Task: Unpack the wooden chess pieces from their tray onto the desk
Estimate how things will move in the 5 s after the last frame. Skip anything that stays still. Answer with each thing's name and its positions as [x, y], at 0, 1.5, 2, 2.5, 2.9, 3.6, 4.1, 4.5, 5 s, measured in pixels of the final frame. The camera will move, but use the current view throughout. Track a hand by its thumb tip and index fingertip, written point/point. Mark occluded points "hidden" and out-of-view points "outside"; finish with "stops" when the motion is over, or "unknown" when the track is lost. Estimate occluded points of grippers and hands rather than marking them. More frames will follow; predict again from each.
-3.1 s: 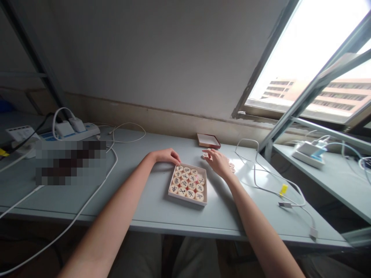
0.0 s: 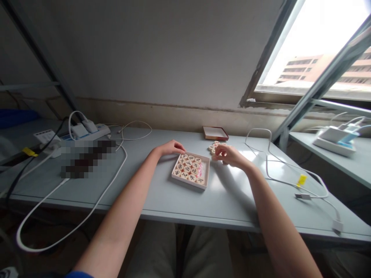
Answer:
round wooden chess piece: hidden [211, 161] [221, 161] hidden hidden hidden hidden hidden hidden
round wooden chess piece: [198, 161] [198, 161] [198, 161] [192, 156] [198, 150] [210, 147] hidden hidden hidden
round wooden chess piece: hidden hidden hidden hidden hidden [190, 160] [191, 155] [209, 153] hidden
left hand: [185, 154]/[186, 154] [183, 154]/[185, 154] [183, 154]/[185, 154] [178, 152]/[180, 151] stops
right hand: [213, 157]/[218, 157] [210, 163]/[212, 161] [218, 156]/[219, 152] [195, 159]/[188, 156] [197, 151]/[198, 148] [207, 148]/[209, 145] [193, 157]/[192, 153] [210, 153]/[210, 150] [188, 168]/[183, 165]

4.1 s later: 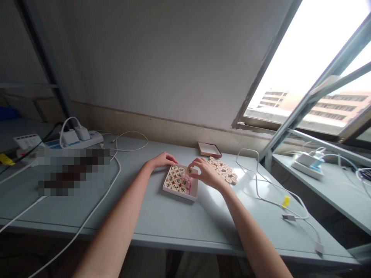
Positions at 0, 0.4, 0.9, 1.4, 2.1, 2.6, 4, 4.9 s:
white square tray: [181, 183] [181, 183] [181, 183] [181, 183] [181, 183] [180, 183] [179, 189] [179, 191]
round wooden chess piece: [188, 171] [205, 169] hidden hidden hidden hidden hidden hidden
round wooden chess piece: hidden [183, 185] [182, 183] [201, 172] hidden hidden hidden hidden
round wooden chess piece: hidden [180, 190] [180, 190] [180, 190] [185, 190] [202, 178] hidden hidden
round wooden chess piece: hidden hidden hidden hidden hidden hidden [186, 177] [201, 165]
right hand: [191, 174]/[189, 169] [206, 170]/[205, 166] [186, 186]/[181, 182] [200, 176]/[199, 172] [192, 184]/[187, 179] [202, 181]/[200, 177] [189, 183]/[186, 175] [202, 162]/[202, 160]

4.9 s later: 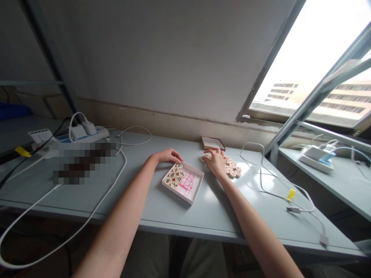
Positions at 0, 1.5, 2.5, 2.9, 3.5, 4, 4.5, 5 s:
round wooden chess piece: [174, 184] [174, 184] [174, 184] [174, 183] [209, 172] hidden hidden hidden
round wooden chess piece: [178, 178] [178, 178] [205, 166] hidden hidden hidden hidden hidden
round wooden chess piece: [179, 166] [179, 166] [179, 166] [179, 166] [179, 166] [180, 167] [195, 157] hidden
right hand: [205, 156]/[206, 154] [205, 162]/[202, 160] [208, 166]/[205, 165] [182, 187]/[177, 180] [211, 173]/[208, 169] [182, 173]/[179, 166] [196, 158]/[197, 155] [179, 177]/[175, 170]

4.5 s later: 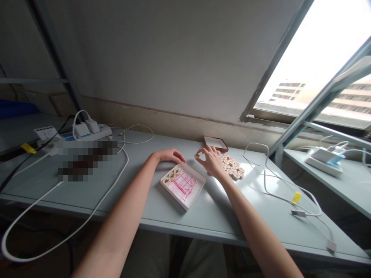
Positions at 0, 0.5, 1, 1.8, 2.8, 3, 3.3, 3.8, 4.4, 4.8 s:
white square tray: [183, 185] [183, 185] [183, 185] [183, 185] [183, 185] [183, 185] [183, 185] [178, 186] [176, 183] [173, 164]
folded pink-lined plastic chessboard sheet: [184, 184] [184, 184] [184, 184] [184, 184] [184, 184] [184, 184] [184, 184] [184, 184] [191, 176] [198, 193]
round wooden chess piece: [167, 180] [167, 180] [167, 180] [167, 180] [167, 180] [170, 183] [198, 167] hidden hidden hidden
left hand: [182, 164]/[185, 164] [181, 164]/[183, 164] [181, 164]/[184, 164] [181, 164]/[184, 164] [182, 164]/[185, 164] [182, 164]/[185, 164] [182, 164]/[185, 164] [182, 164]/[184, 165] [178, 162]/[179, 163] [170, 149]/[171, 149]
right hand: [198, 158]/[199, 155] [180, 177]/[176, 169] [184, 174]/[183, 170] [176, 182]/[169, 177] [182, 182]/[176, 173] [173, 188]/[170, 182] [198, 170]/[197, 166] [180, 184]/[174, 174] [187, 169]/[187, 166] [195, 180]/[189, 176]

